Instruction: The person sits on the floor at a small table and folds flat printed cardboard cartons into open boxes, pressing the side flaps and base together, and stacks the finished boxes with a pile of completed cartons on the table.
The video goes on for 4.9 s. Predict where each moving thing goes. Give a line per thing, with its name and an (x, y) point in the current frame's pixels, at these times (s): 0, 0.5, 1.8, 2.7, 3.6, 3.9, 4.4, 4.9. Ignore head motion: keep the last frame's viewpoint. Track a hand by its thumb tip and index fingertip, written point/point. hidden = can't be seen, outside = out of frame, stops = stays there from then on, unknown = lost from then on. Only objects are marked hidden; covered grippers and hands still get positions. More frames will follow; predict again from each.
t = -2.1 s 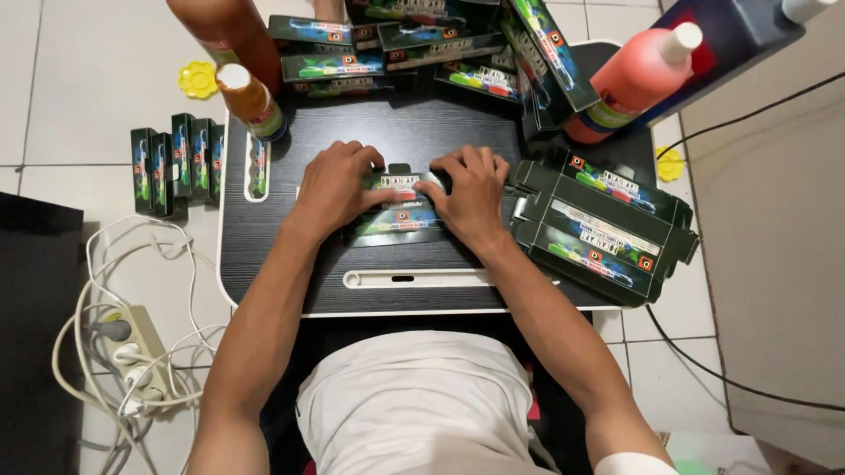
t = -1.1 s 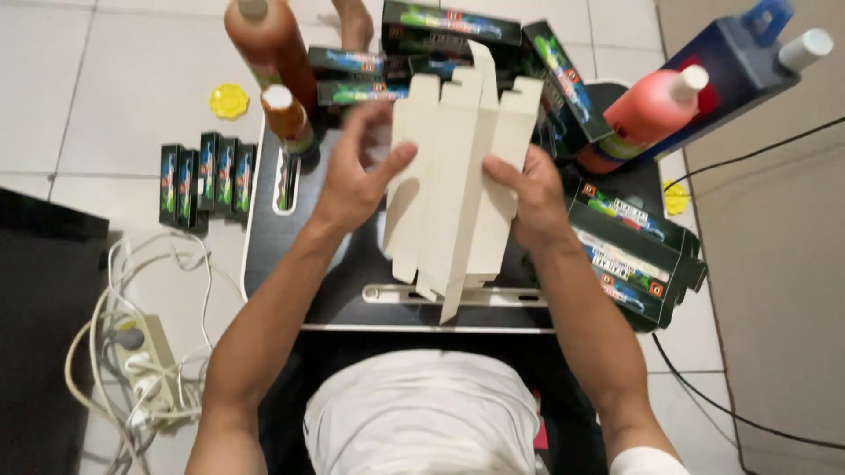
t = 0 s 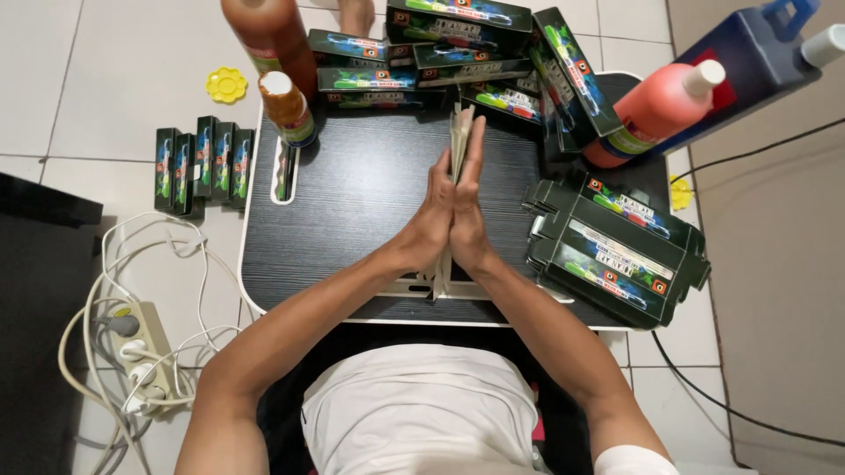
dark green printed cardboard carton: (454, 185) (447, 184) (447, 193) (444, 199) (441, 196) (437, 188) stops
left hand: (452, 170)/(450, 143) (452, 157)/(455, 153) (425, 166)/(404, 112) (423, 187)/(411, 116) (419, 223)/(411, 154) (451, 233)/(423, 188) (443, 218)/(410, 168) (420, 211)/(423, 162)
right hand: (470, 184)/(480, 118) (475, 156)/(471, 115) (450, 161)/(462, 141) (438, 141)/(447, 121) (471, 150)/(461, 152) (468, 172)/(463, 184) (462, 175)/(453, 179) (459, 171)/(453, 171)

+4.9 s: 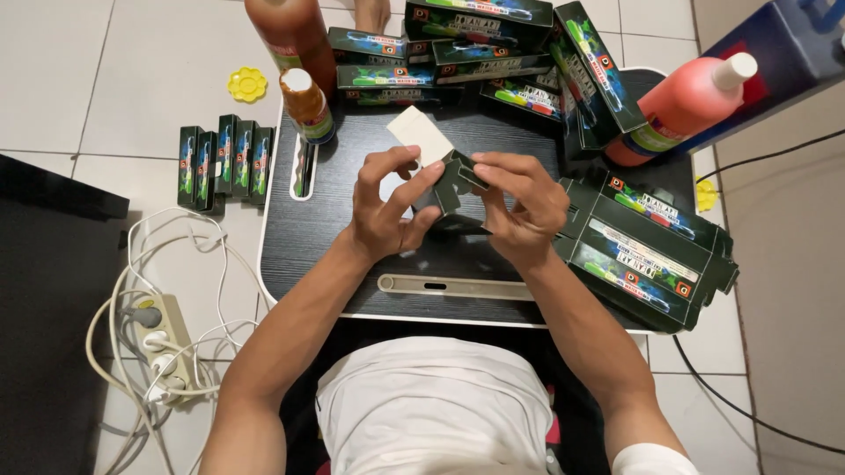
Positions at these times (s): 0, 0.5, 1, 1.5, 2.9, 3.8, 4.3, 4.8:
dark green printed cardboard carton: (452, 185) (443, 187) (442, 185) (433, 185) (438, 189) (458, 191) (469, 147) (471, 123)
left hand: (439, 211)/(444, 162) (455, 232)/(445, 165) (460, 223)/(448, 175) (466, 227)/(437, 161) (451, 219)/(439, 179) (465, 232)/(462, 207) (453, 210)/(450, 206) (449, 190)/(444, 182)
right hand: (480, 170)/(474, 170) (465, 174)/(467, 170) (466, 174)/(468, 170) (456, 190)/(456, 186) (463, 197)/(467, 192) (475, 206)/(488, 199) (465, 209)/(486, 209) (459, 181)/(468, 177)

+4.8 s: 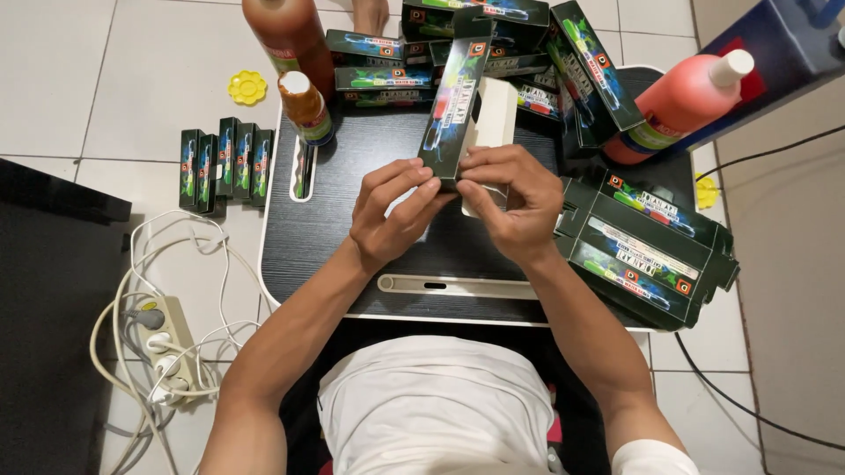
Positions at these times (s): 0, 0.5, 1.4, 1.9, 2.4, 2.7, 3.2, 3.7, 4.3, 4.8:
dark green printed cardboard carton: (467, 121) (481, 100) (417, 101) (411, 103) (410, 108) (412, 107) (417, 101) (406, 117) (393, 123) (389, 126)
left hand: (447, 189)/(441, 180) (444, 180)/(437, 174) (359, 147)/(413, 141) (375, 155)/(405, 125) (371, 164)/(413, 145) (361, 157)/(419, 154) (375, 153)/(425, 154) (369, 146)/(410, 164) (371, 147)/(394, 155) (362, 144)/(385, 134)
right hand: (457, 180)/(466, 176) (439, 178)/(446, 178) (431, 192)/(413, 192) (430, 191)/(416, 190) (427, 193)/(413, 195) (433, 191)/(414, 199) (433, 188)/(415, 193) (434, 196)/(416, 208) (429, 200)/(415, 214) (457, 185)/(443, 189)

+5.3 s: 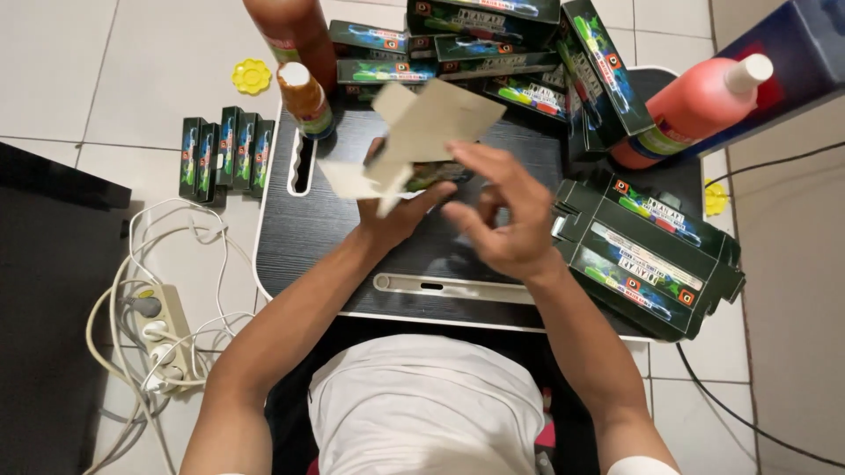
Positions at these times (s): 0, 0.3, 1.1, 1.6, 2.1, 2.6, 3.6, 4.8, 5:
dark green printed cardboard carton: (416, 145) (442, 183) (466, 183) (460, 182) (460, 172) (488, 161) (473, 180) (490, 121) (502, 121)
left hand: (458, 187)/(427, 165) (477, 207)/(447, 154) (454, 215)/(462, 193) (455, 204)/(452, 202) (468, 200)/(466, 146) (466, 200)/(447, 173) (469, 204)/(458, 193) (462, 192)/(452, 187) (460, 186)/(438, 183)
right hand: (448, 201)/(456, 149) (451, 208)/(443, 195) (484, 196)/(485, 204) (464, 207)/(472, 217) (467, 186)/(462, 197) (504, 163)/(494, 172) (508, 151)/(517, 142) (453, 193)/(462, 191) (449, 190)/(457, 193)

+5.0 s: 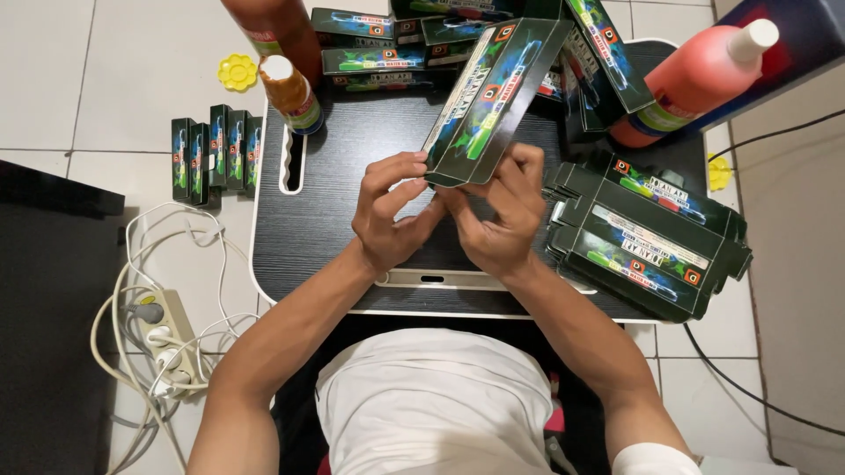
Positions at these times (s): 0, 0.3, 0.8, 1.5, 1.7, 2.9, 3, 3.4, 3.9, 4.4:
dark green printed cardboard carton: (488, 106) (487, 102) (482, 101) (451, 126) (451, 133) (444, 143) (444, 143) (446, 142) (446, 129) (443, 131)
left hand: (449, 175)/(426, 173) (446, 170)/(425, 173) (443, 172)/(417, 174) (389, 117)/(380, 135) (390, 126)/(377, 141) (379, 150)/(366, 179) (380, 150)/(367, 180) (384, 143)/(362, 140) (377, 119)/(375, 124) (391, 123)/(376, 129)
right hand: (437, 180)/(446, 183) (433, 171)/(442, 181) (462, 159)/(464, 157) (520, 121)/(520, 113) (517, 131)/(521, 119) (511, 136)/(513, 151) (510, 137)/(512, 154) (510, 131)/(530, 119) (516, 117)/(528, 124) (502, 130)/(521, 135)

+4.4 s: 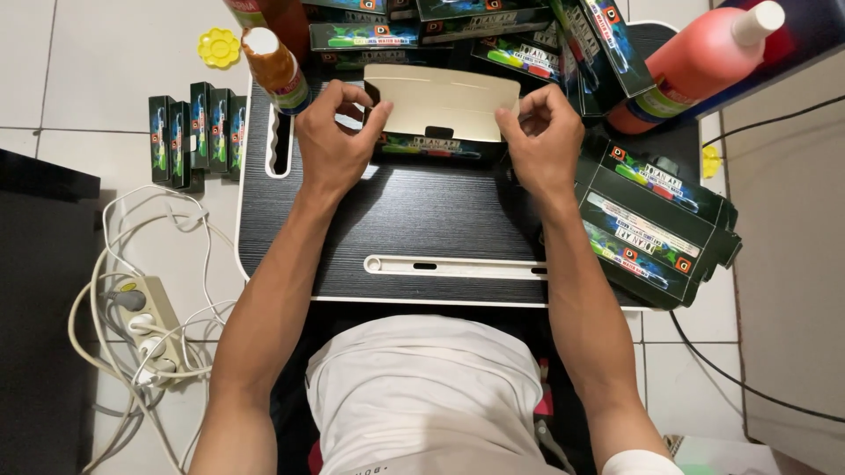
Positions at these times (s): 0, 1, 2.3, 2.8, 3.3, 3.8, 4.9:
dark green printed cardboard carton: (440, 115) (442, 118) (443, 129) (442, 128) (446, 131) (444, 130) (336, 84)
left hand: (386, 105)/(370, 111) (378, 105)/(373, 100) (397, 117)/(387, 94) (397, 126)/(391, 108) (398, 136)/(389, 111) (397, 137)/(388, 112) (285, 145)/(250, 102)
right hand: (501, 115)/(520, 120) (514, 105)/(512, 107) (468, 127)/(503, 104) (496, 132)/(500, 105) (500, 131)/(497, 113) (501, 133)/(500, 116) (488, 118)/(500, 89)

